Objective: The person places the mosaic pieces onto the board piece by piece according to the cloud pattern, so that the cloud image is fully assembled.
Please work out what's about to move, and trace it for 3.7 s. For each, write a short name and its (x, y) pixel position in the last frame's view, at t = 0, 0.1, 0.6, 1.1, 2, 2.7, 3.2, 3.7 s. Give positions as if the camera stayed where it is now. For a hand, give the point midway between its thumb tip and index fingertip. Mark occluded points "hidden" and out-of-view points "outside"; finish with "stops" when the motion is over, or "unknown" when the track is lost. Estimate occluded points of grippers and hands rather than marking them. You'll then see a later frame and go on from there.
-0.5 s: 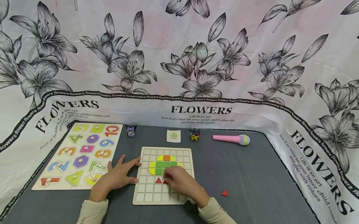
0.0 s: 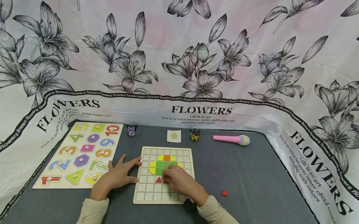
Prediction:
red triangle mosaic piece: (225, 194) (225, 194) (225, 194) (225, 194) (225, 194) (225, 193) (213, 186) (195, 182)
right hand: (167, 179) (167, 179) (170, 177) (198, 177) (226, 193) (226, 191) (216, 183) (198, 178)

